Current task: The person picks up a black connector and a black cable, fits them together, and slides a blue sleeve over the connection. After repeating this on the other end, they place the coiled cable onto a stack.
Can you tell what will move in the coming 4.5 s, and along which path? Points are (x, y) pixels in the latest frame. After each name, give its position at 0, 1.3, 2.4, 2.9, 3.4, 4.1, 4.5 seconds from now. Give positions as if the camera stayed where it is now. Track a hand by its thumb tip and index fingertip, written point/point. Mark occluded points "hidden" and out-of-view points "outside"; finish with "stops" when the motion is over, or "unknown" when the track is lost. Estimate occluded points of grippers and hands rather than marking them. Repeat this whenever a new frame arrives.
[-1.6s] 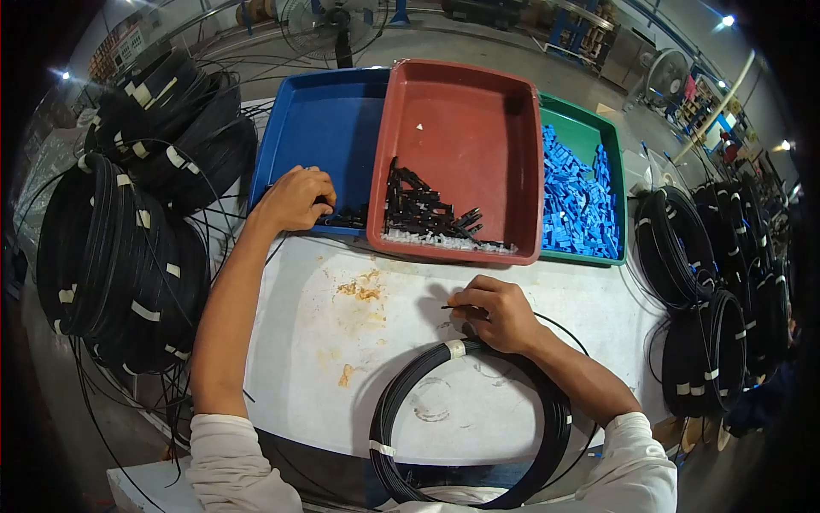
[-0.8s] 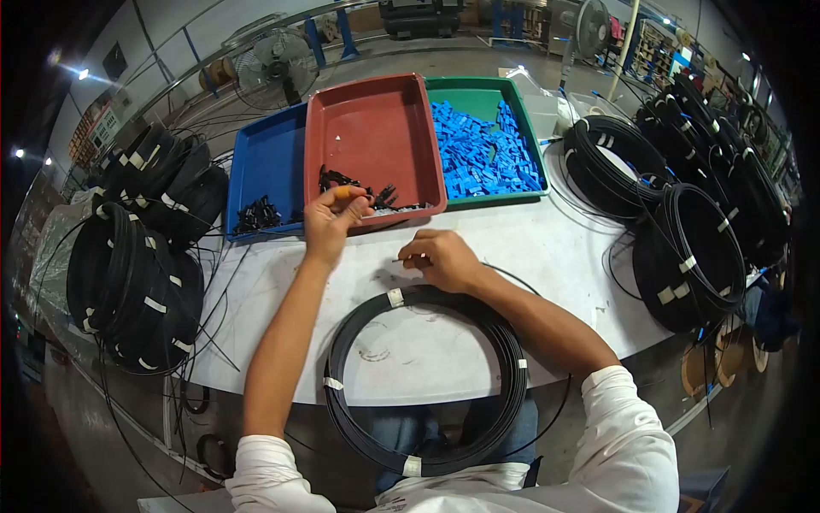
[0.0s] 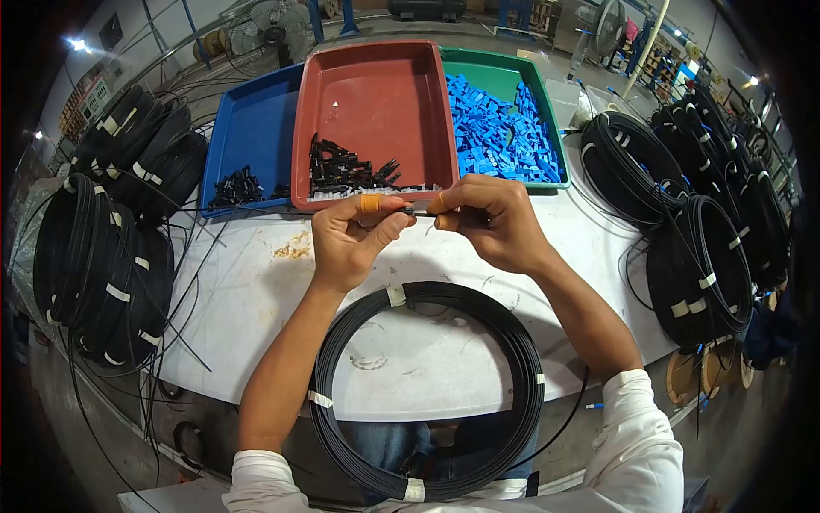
small black screw cap: (409, 212) (426, 246) hidden hidden hidden hidden hidden
black connector body: hidden hidden hidden hidden hidden (347, 147) (325, 184)
left hand: (401, 219)/(399, 203) (418, 251)/(412, 238) (337, 177)/(343, 167) (349, 145)/(363, 133) (344, 158)/(354, 145) (346, 149)/(347, 137) (330, 186)/(320, 175)
right hand: (441, 219)/(436, 209) (433, 254)/(429, 239) (432, 271)/(422, 260) (431, 276)/(416, 261) (431, 279)/(419, 264) (431, 289)/(420, 269) (430, 286)/(419, 269)

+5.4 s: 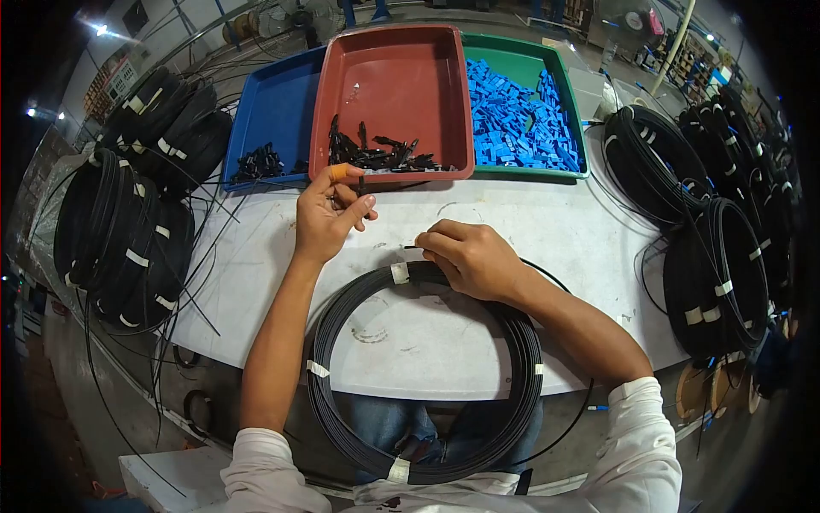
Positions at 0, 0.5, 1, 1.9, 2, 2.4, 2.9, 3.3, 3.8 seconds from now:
black connector body: (360, 187) (376, 190) (397, 206) (415, 237) (415, 238) hidden hidden hidden hidden
left hand: (370, 198)/(359, 172) (376, 204)/(365, 176) (390, 216)/(390, 200) (402, 245)/(412, 230) (402, 246)/(412, 231) (335, 155)/(333, 137) (333, 128)/(339, 105) (336, 152)/(344, 119) (375, 148)/(367, 119)
right hand: (432, 258)/(421, 244) (438, 254)/(425, 241) (443, 235)/(445, 228) (442, 242)/(435, 234) (441, 241)/(434, 236) (444, 236)/(441, 230) (447, 238)/(443, 231) stops

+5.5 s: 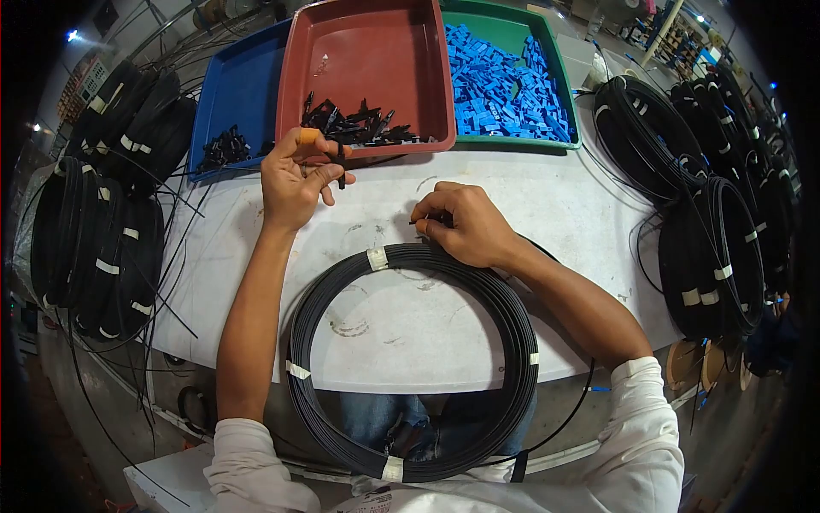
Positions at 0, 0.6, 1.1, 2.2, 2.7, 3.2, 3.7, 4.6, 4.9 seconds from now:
black connector body: (341, 167) (380, 187) (391, 197) (389, 204) (381, 200) (388, 199) (379, 202) (381, 209) (384, 211)
left hand: (343, 164)/(326, 145) (371, 194)/(358, 132) (388, 205)/(379, 152) (402, 209)/(389, 165) (398, 207)/(378, 181) (398, 207)/(360, 166) (399, 204)/(357, 159) (399, 211)/(363, 183) (407, 208)/(367, 174)

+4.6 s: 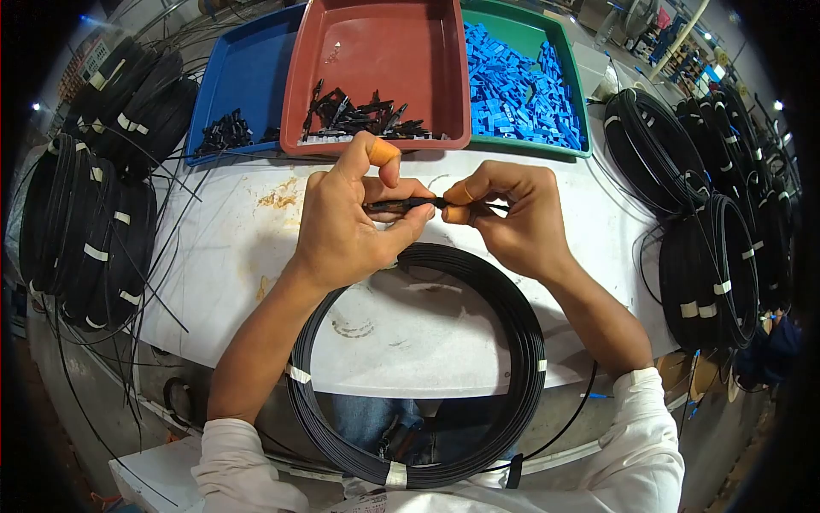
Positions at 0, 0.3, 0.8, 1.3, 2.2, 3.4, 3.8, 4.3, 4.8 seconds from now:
coiled black cable: (416, 366) (417, 366) (418, 365) (424, 370) (431, 370) (442, 371) stops
small black screw cap: (441, 203) (440, 203) (438, 196) (435, 189) (421, 202) (429, 192) (434, 198) (430, 196) (448, 198)
black connector body: (400, 205) (403, 207) (403, 211) (407, 189) (405, 201) (415, 189) (420, 198) (414, 196) (426, 196)
left hand: (419, 209)/(385, 176) (428, 206)/(388, 167) (411, 209)/(388, 167) (410, 190)/(392, 150) (405, 200)/(389, 169) (400, 189)/(410, 167) (405, 204)/(412, 175) (405, 197)/(401, 169) (410, 202)/(419, 179)
right hand: (457, 209)/(456, 206) (467, 214)/(455, 211) (457, 229)/(443, 215) (449, 196)/(447, 184) (448, 209)/(441, 200) (437, 203)/(440, 191) (453, 209)/(452, 206) (451, 210)/(452, 204) (438, 225)/(440, 202)

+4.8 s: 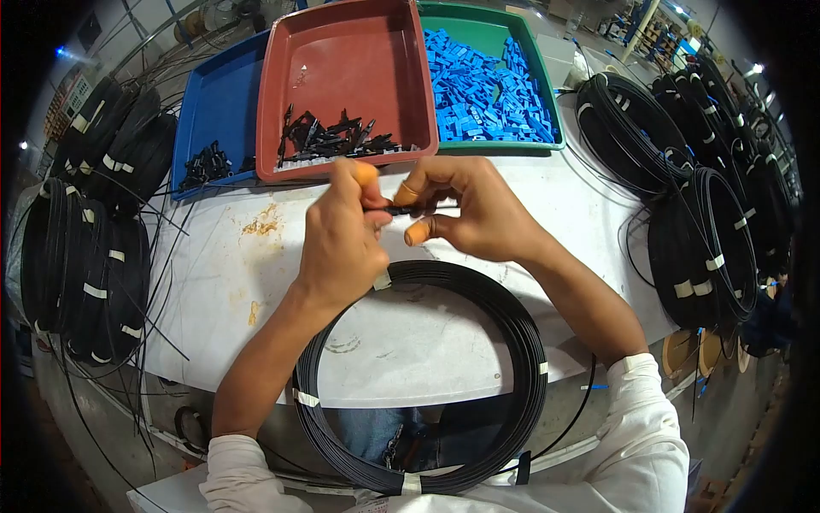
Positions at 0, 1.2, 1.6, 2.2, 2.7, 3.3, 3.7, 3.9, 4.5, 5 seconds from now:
black connector body: (391, 210) (395, 223) (397, 200) (381, 207) (380, 211) (401, 194) (402, 210) (406, 208) (391, 212) (391, 218)
left hand: (378, 218)/(381, 196) (378, 223)/(377, 202) (373, 179)/(363, 157) (380, 218)/(363, 172) (372, 203)/(353, 164) (396, 216)/(367, 170) (385, 213)/(370, 175) (384, 214)/(371, 175) (390, 221)/(361, 163) (299, 153)/(315, 149)
right hand: (406, 238)/(404, 215) (420, 230)/(418, 220) (424, 205)/(418, 195) (433, 213)/(400, 203) (439, 221)/(393, 206) (432, 201)/(426, 180) (419, 215)/(417, 203) (424, 210)/(415, 199) (432, 225)/(403, 193) (422, 237)/(401, 217)

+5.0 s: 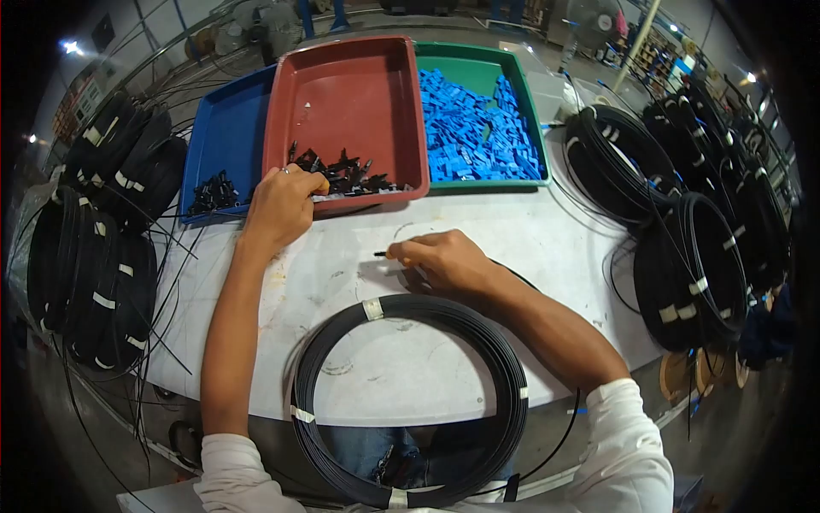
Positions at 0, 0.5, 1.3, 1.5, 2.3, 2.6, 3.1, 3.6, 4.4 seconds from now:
coiled black cable: (409, 403) (396, 384) (406, 397) stops
black connector body: (383, 254) (381, 253) (382, 254) (383, 254) (400, 221) (397, 227) (393, 235) stops
small translucent white clip: hidden hidden (312, 179) (323, 156) (371, 223) (377, 225) (377, 234) stops
left hand: (302, 191)/(316, 188) (310, 199)/(325, 180) (309, 174)/(314, 168) (318, 154)/(323, 148) (365, 231)/(367, 218) (369, 234)/(371, 220) (369, 240)/(369, 231) (369, 244)/(369, 229) (376, 246)/(346, 211)
right hand: (411, 272)/(392, 254) (408, 267)/(392, 253) (408, 266)/(392, 251) (406, 266)/(392, 250) (441, 229)/(410, 217) (422, 236)/(409, 227) (415, 243)/(401, 236) (435, 242)/(404, 233) (444, 251)/(408, 235)

